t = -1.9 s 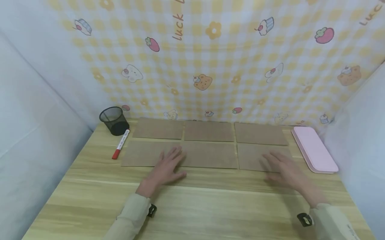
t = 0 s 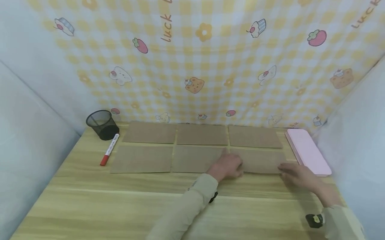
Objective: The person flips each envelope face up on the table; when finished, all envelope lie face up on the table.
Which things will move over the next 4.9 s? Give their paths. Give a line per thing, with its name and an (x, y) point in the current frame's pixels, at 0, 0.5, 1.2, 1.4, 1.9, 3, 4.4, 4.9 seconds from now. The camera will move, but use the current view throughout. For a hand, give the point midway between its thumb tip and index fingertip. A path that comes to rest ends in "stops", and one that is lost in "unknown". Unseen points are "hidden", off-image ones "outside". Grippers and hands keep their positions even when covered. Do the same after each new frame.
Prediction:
brown paper envelope: (259, 161) (266, 163) (267, 162) (268, 160) (268, 160) (273, 162) (265, 166) (263, 165)
left hand: (240, 170) (241, 160) (240, 158) (241, 156) (243, 158) (248, 153) (245, 167) (244, 167)
right hand: (281, 172) (292, 167) (298, 168) (300, 167) (296, 167) (304, 162) (279, 169) (276, 168)

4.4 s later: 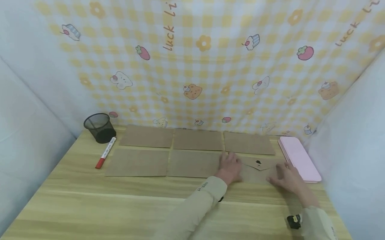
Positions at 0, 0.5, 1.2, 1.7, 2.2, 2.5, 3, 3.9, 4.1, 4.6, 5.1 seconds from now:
brown paper envelope: (249, 143) (249, 143) (249, 143) (249, 143) (249, 143) (249, 143) (250, 143) (251, 136) (254, 128) (254, 131) (251, 134)
left hand: (240, 171) (239, 172) (232, 159) (225, 144) (227, 148) (226, 149) (227, 149) (228, 131) (228, 125) (226, 123) (228, 131)
right hand: (272, 174) (269, 173) (276, 164) (270, 147) (269, 150) (268, 150) (269, 151) (276, 135) (279, 129) (277, 132) (269, 140)

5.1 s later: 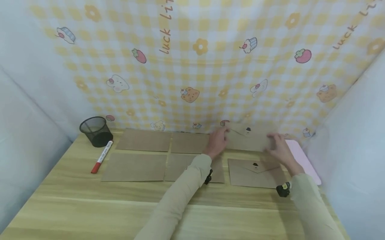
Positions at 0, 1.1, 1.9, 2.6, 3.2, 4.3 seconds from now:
brown paper envelope: (249, 137) (249, 150) stops
brown paper envelope: (182, 165) (182, 165) (182, 165) (182, 165) (194, 181) (193, 185)
left hand: (226, 134) (229, 153) (207, 151) (170, 177) (172, 176) (163, 164)
right hand: (267, 143) (269, 155) (256, 151) (211, 181) (215, 179) (220, 170)

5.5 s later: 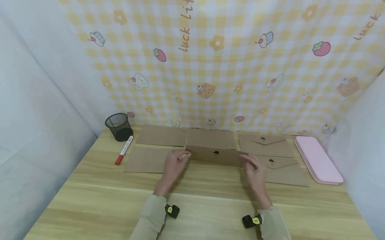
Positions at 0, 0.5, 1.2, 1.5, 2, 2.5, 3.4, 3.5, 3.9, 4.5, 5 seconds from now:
brown paper envelope: (216, 157) (216, 159) (212, 162) (212, 163) stops
left hand: (188, 155) (190, 157) (189, 161) (189, 163) (190, 164) (191, 164) (187, 152) (184, 147) (186, 143) (191, 140) (191, 142)
right hand: (242, 160) (240, 157) (232, 164) (231, 168) (230, 170) (230, 171) (232, 166) (236, 166) (236, 157) (229, 144) (228, 145)

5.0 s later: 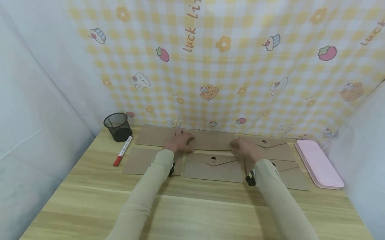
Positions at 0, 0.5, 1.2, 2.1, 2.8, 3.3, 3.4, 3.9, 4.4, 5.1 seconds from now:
brown paper envelope: (145, 161) (145, 161) (145, 161) (145, 161) (145, 161) (145, 161) (145, 161) (145, 161) (145, 161) (153, 167)
left hand: (192, 144) (194, 144) (188, 135) (189, 134) (191, 140) (192, 145) (193, 144) (177, 142) (123, 168) (136, 168)
right hand: (230, 147) (233, 144) (235, 137) (230, 136) (228, 145) (228, 152) (228, 152) (227, 145) (201, 162) (170, 176)

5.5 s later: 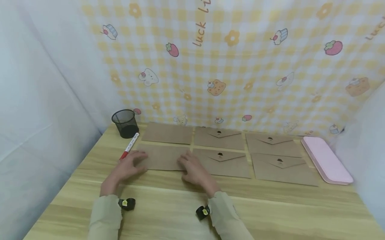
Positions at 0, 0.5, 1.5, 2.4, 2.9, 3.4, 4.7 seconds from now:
left hand: (143, 163) (143, 164) (142, 162) (127, 152) (128, 148) (131, 149) (138, 160)
right hand: (178, 169) (178, 171) (178, 160) (180, 153) (182, 152) (180, 152) (178, 161)

